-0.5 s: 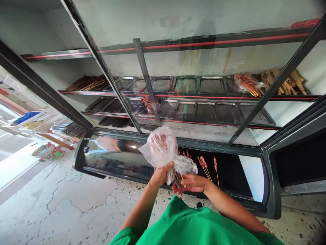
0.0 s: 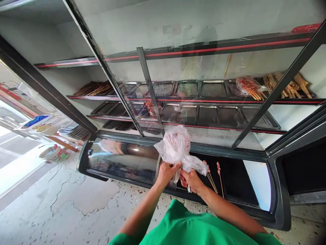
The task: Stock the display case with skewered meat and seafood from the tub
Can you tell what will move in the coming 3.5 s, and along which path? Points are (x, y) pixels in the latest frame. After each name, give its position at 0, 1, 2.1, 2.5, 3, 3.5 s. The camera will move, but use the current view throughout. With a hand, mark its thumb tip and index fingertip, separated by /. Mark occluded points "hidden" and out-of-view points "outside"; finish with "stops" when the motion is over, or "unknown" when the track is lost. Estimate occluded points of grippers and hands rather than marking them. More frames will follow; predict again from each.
bunch of red meat skewers: (178, 146) (181, 153) (184, 157) (187, 151) (186, 154) (189, 166)
translucent plastic bag: (176, 147) (174, 152) (174, 158) (176, 156) (178, 153) (176, 155)
left hand: (180, 163)/(176, 169) (178, 165)/(180, 158) (169, 156)/(167, 153) unknown
right hand: (176, 169)/(181, 175) (183, 172)/(187, 175) (185, 173)/(189, 175) (187, 165)/(192, 169) (188, 167)/(193, 171) (207, 181)/(210, 185)

